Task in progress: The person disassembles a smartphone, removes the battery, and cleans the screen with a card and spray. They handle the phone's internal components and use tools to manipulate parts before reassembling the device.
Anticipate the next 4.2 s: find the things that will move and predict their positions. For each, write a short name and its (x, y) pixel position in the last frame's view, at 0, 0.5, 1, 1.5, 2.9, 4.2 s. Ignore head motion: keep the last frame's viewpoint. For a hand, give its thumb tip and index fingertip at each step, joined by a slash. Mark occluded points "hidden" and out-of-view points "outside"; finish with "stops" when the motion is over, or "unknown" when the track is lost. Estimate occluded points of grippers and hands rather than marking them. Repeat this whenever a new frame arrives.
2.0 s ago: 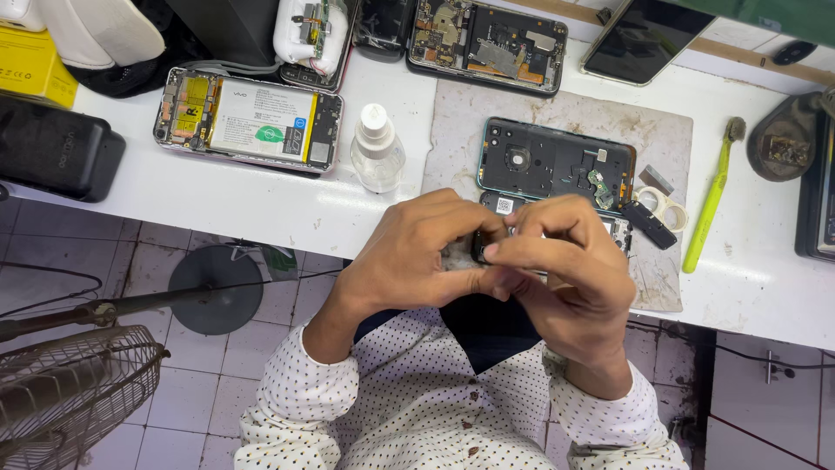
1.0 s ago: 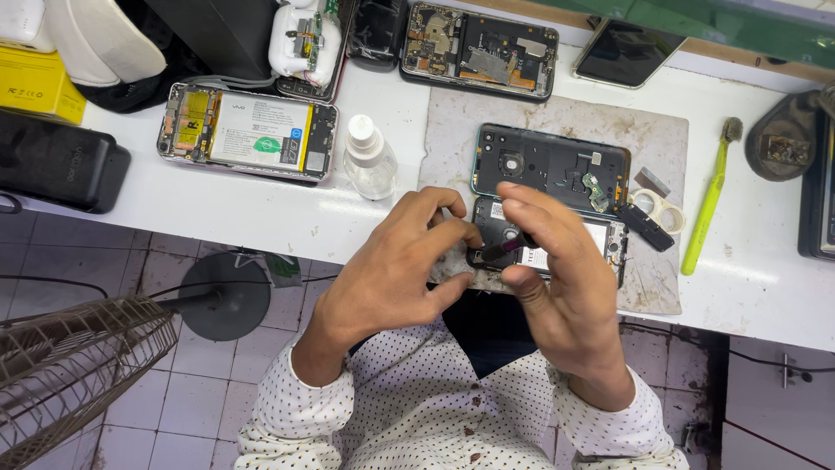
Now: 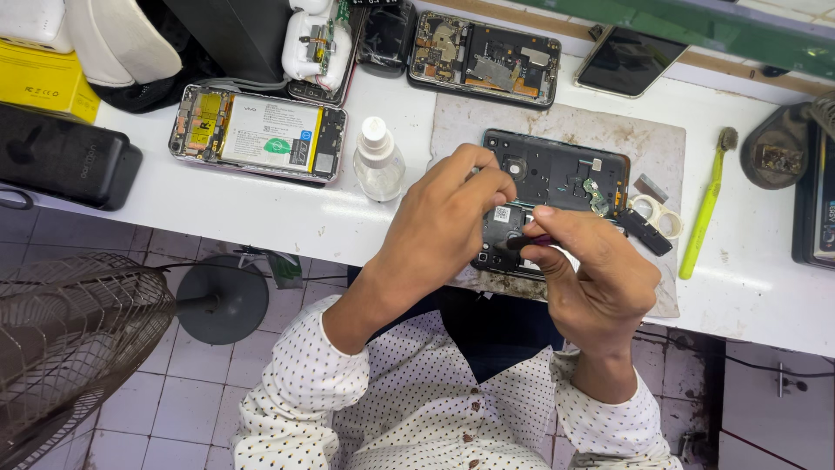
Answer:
black and purple precision screwdriver: (532, 240) (529, 229) (522, 234) (499, 239) (535, 227) (503, 229)
left hand: (499, 199)/(504, 195) (496, 224)/(538, 190) (509, 249)/(522, 216) (498, 268)/(502, 226) (477, 211)/(480, 203) (506, 253)/(517, 213)
right hand: (525, 240)/(543, 210) (524, 246)/(537, 207) (531, 241)/(527, 210) (531, 255)/(519, 235) (518, 230)/(543, 199) (520, 229)/(510, 203)

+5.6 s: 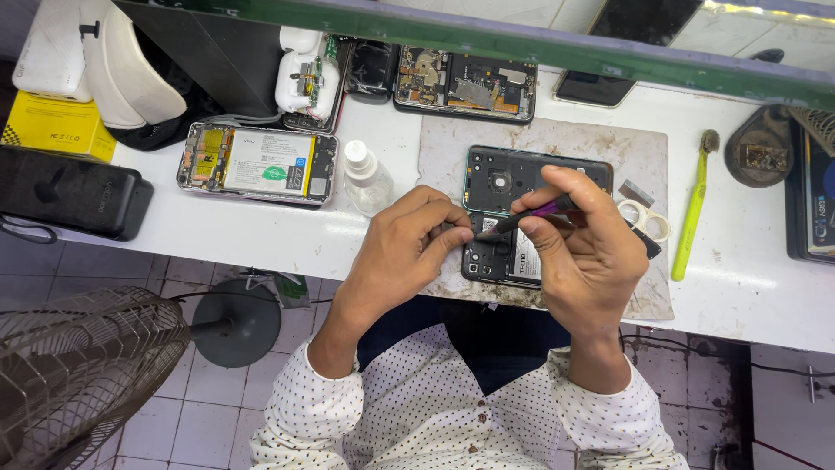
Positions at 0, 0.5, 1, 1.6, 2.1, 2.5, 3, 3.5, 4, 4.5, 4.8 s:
black and purple precision screwdriver: (530, 214) (488, 230) (471, 237) (492, 215) (488, 221) (508, 218) (601, 211) (517, 202) (476, 211) stops
left hand: (469, 235)/(464, 225) (465, 229)/(471, 212) (460, 228)/(476, 210) (457, 231)/(463, 213) (456, 238)/(466, 218) (461, 238)/(471, 221) (496, 205)/(538, 176) (449, 221)/(480, 208) (480, 228)/(476, 201) (485, 230)/(484, 200) (486, 235)/(484, 200)
right hand: (520, 218)/(550, 171) (495, 226)/(486, 192) (481, 233)/(479, 209) (500, 220)/(494, 180) (486, 222)/(484, 184) (509, 227)/(515, 191) (600, 209)/(638, 182) (511, 205)/(524, 164) (472, 229)/(468, 188) (488, 206)/(475, 182) (488, 209)/(476, 186)

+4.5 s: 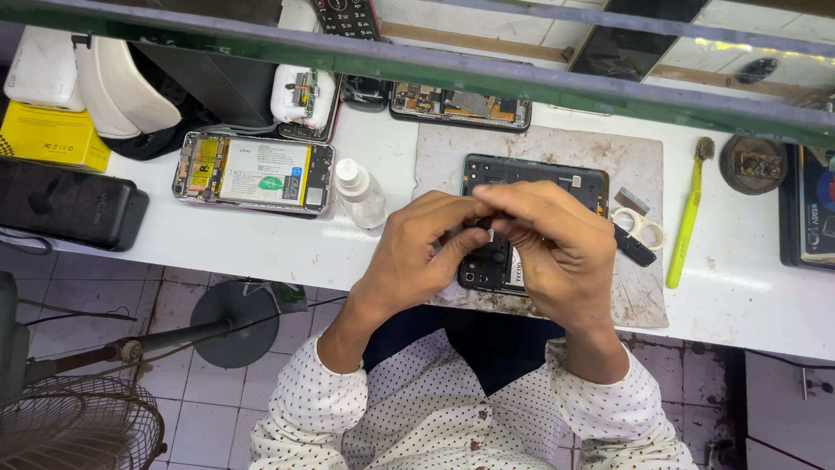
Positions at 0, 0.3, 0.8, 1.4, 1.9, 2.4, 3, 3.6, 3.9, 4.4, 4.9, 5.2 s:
black and purple precision screwdriver: (492, 218) (486, 221) (505, 214) (540, 204) (513, 199) (485, 200) (488, 198) (524, 201) (566, 206) (519, 195) (495, 202) (495, 207)
left hand: (491, 236)/(490, 206) (491, 241)/(489, 205) (464, 245)/(475, 207) (492, 210)/(517, 197) (496, 222)/(510, 192) (495, 221)/(485, 190) (497, 223)/(496, 189) (490, 231)/(481, 217) (478, 208)/(506, 177) (485, 212)/(496, 191) (491, 218)/(491, 185) (498, 225)/(496, 197)
right hand: (494, 212)/(482, 188) (494, 215)/(482, 193) (486, 221)/(500, 185) (529, 206)/(553, 168) (506, 198)/(507, 163) (487, 216)/(494, 177) (481, 215)/(493, 174) (521, 205)/(527, 165) (560, 202)/(599, 166) (494, 196)/(519, 155) (493, 192)/(485, 162) (499, 200)/(487, 167)

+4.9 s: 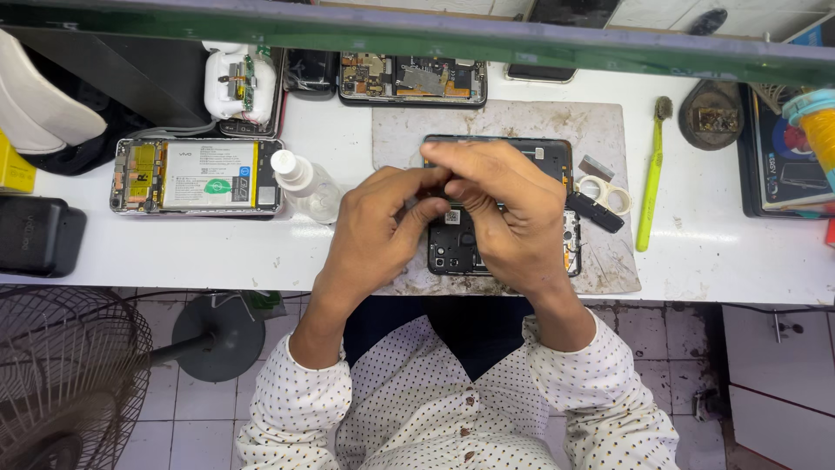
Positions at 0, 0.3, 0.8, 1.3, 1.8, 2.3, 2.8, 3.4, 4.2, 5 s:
black and purple precision screwdriver: (444, 187) (446, 192) (433, 196) (448, 190) (547, 179) (727, 230) (708, 226) (710, 224) (680, 229) (649, 214)
small black plastic motherboard cover: (451, 243) (451, 243) (451, 243) (451, 243) (451, 243) (459, 246) (456, 250) (445, 244) (400, 242) (395, 237)
left hand: (448, 203)/(444, 169) (456, 210)/(451, 180) (453, 219)/(436, 183) (461, 211)/(435, 179) (460, 198)/(462, 189) (471, 279)/(480, 233) (466, 299)/(485, 244) (466, 291)/(480, 221) (411, 282)/(391, 249) (455, 298)/(444, 262)
right hand: (441, 176)/(427, 146) (450, 183)/(431, 151) (444, 195)/(437, 173) (441, 213)/(442, 171) (561, 179)/(590, 150) (737, 225)/(759, 233) (714, 227)/(740, 231) (716, 225)/(742, 226) (685, 258)/(700, 255) (473, 256)/(473, 250)

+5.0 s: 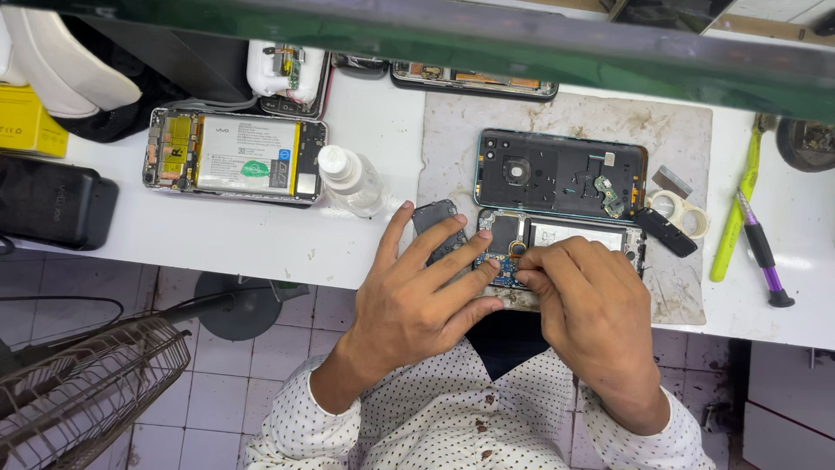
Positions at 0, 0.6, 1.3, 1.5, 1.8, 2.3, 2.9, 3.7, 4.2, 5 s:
black and purple precision screwdriver: (762, 249) (762, 249) (762, 249) (762, 249) (762, 249) (762, 249) (762, 249) (794, 289) (704, 268) (789, 257)
left hand: (500, 312)/(492, 270) (496, 312)/(489, 270) (495, 315)/(487, 270) (495, 315)/(486, 270) (494, 315)/(487, 270) (484, 310)/(474, 269) (491, 330)/(482, 250) (508, 313)/(508, 256) (506, 260)/(521, 229) (527, 273)/(523, 265)
right hand: (525, 268)/(527, 262) (528, 273)/(521, 264) (525, 267)/(524, 260) (521, 260)/(517, 236) (524, 265)/(529, 252) (539, 253)/(545, 241) (608, 249)/(625, 233) (825, 302)/(802, 284) (715, 280)/(716, 254) (751, 257)/(821, 235)

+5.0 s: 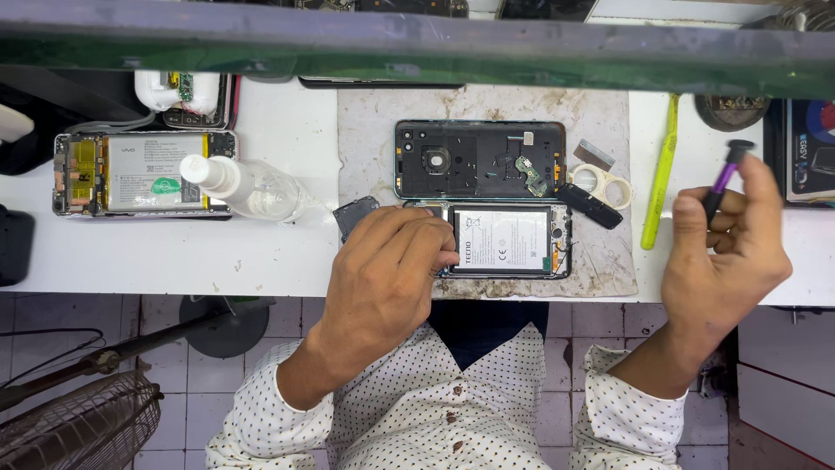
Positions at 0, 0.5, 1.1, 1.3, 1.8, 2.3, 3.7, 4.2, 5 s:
black and purple precision screwdriver: (715, 196) (682, 187) hidden hidden hidden hidden hidden hidden hidden
left hand: (452, 248)/(445, 240) (463, 289)/(444, 261) (462, 282)/(444, 264) stops
right hand: (684, 201)/(747, 169) (661, 174)/(676, 168) (583, 85)/(612, 53) outside outside (565, 15)/outside (584, 17)/outside (607, 18)/outside outside

